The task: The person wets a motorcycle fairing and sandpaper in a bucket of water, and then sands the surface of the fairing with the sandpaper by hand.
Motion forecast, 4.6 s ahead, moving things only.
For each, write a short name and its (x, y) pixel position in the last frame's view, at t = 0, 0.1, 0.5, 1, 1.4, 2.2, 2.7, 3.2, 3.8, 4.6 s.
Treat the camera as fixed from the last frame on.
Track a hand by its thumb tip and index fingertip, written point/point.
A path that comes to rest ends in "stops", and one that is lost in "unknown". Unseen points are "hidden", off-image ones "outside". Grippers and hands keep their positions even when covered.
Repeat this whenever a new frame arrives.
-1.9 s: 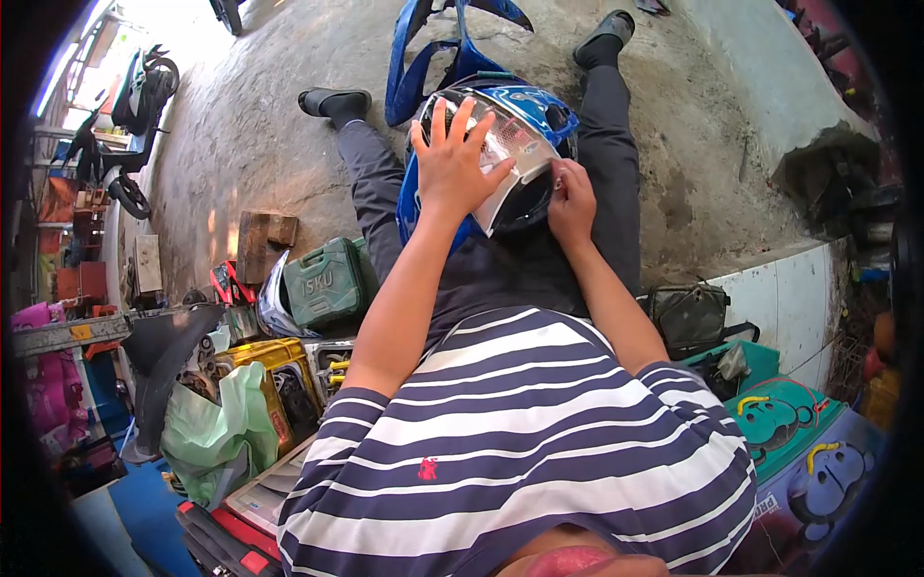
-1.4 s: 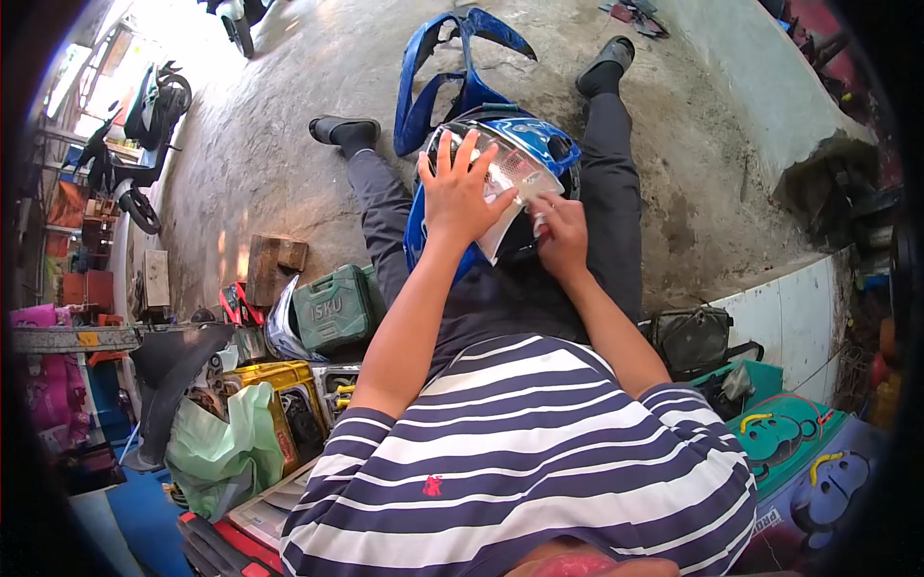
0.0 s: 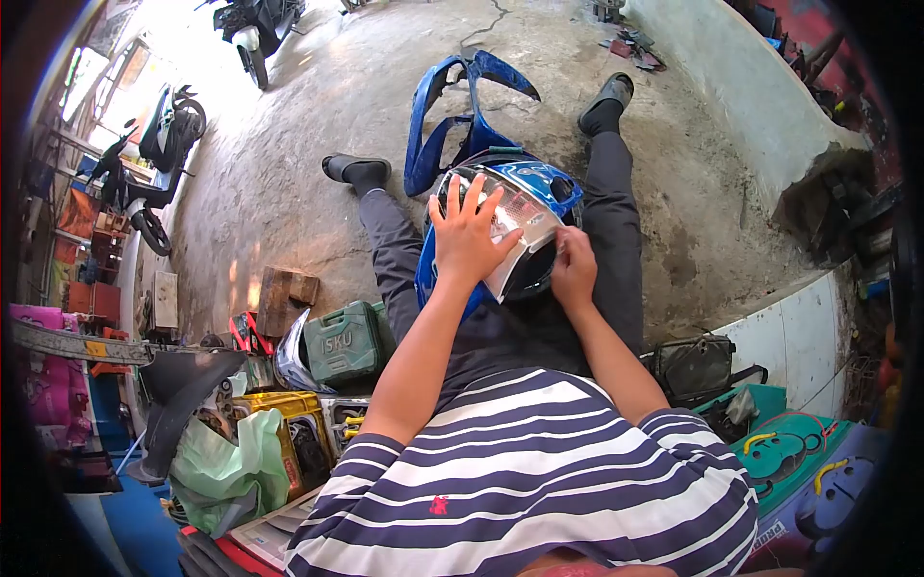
small piece of sandpaper: (559, 245) (557, 247) (535, 259) (551, 254) (563, 243) (542, 265) (546, 246) (539, 262) (533, 264) (548, 249)
right hand: (556, 249)/(554, 231) (559, 249)/(554, 233) (540, 259)/(533, 240) (554, 253)/(549, 237) (560, 245)/(560, 229) (545, 264)/(537, 245) (550, 255)/(552, 232) (544, 262)/(540, 241) (544, 262)/(536, 245) (553, 254)/(545, 235)

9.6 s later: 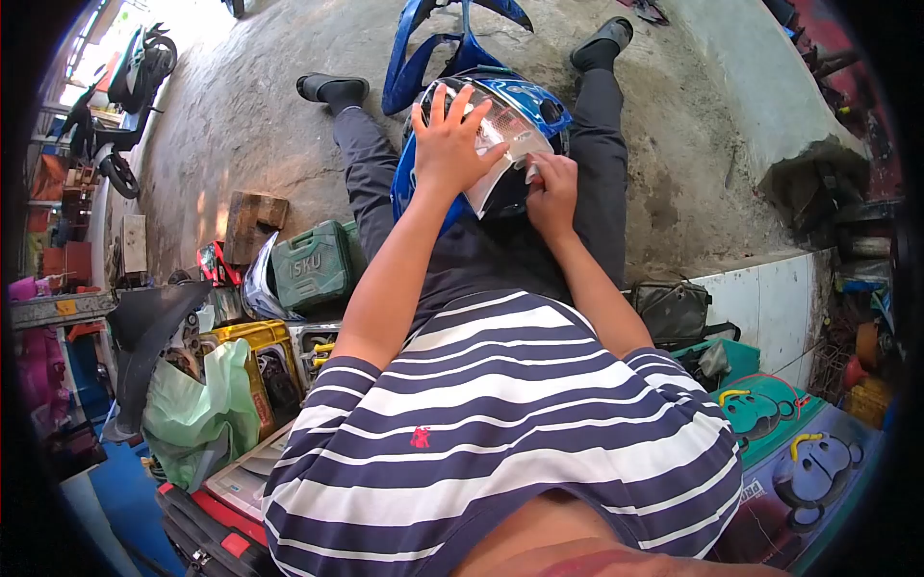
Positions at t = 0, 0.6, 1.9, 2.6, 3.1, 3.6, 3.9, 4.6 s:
small piece of sandpaper: (531, 172) (545, 171) (543, 171) (547, 168) (553, 172) (545, 170) (542, 169) (553, 168)
right hand: (536, 173)/(532, 155) (549, 173)/(545, 159) (546, 172)/(541, 156) (548, 170)/(544, 151) (550, 172)/(546, 156) (549, 167)/(546, 153) (547, 169)/(543, 157) (552, 167)/(552, 146)

